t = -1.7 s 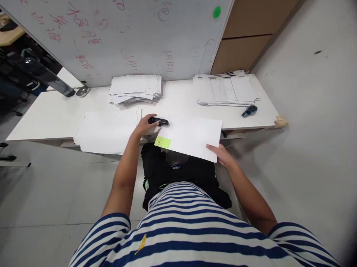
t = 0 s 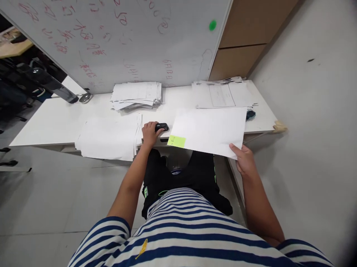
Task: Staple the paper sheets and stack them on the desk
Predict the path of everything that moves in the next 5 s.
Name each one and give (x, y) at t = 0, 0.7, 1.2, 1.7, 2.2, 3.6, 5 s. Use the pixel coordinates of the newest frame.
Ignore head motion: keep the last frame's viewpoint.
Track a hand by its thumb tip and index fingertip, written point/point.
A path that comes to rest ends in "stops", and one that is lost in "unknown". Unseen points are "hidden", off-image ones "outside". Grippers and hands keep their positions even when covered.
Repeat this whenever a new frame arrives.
white paper sheets with green sticky note: (209, 131) (215, 115) (218, 96) (218, 96) (222, 95) stops
plain white paper sheets: (108, 136) (108, 136) (108, 136) (108, 136) (108, 136) (109, 137) (135, 105)
left hand: (162, 128)/(159, 124) (162, 128)/(158, 124) (162, 129)/(158, 125) (163, 129)/(158, 125) (163, 129)/(158, 125) (135, 129)/(131, 129) (131, 118)/(109, 105)
right hand: (229, 144)/(229, 141) (233, 128)/(235, 126) (241, 95)/(251, 89) (200, 113)/(201, 108) (200, 107)/(205, 103) (199, 108)/(207, 100) (185, 115)/(192, 101)

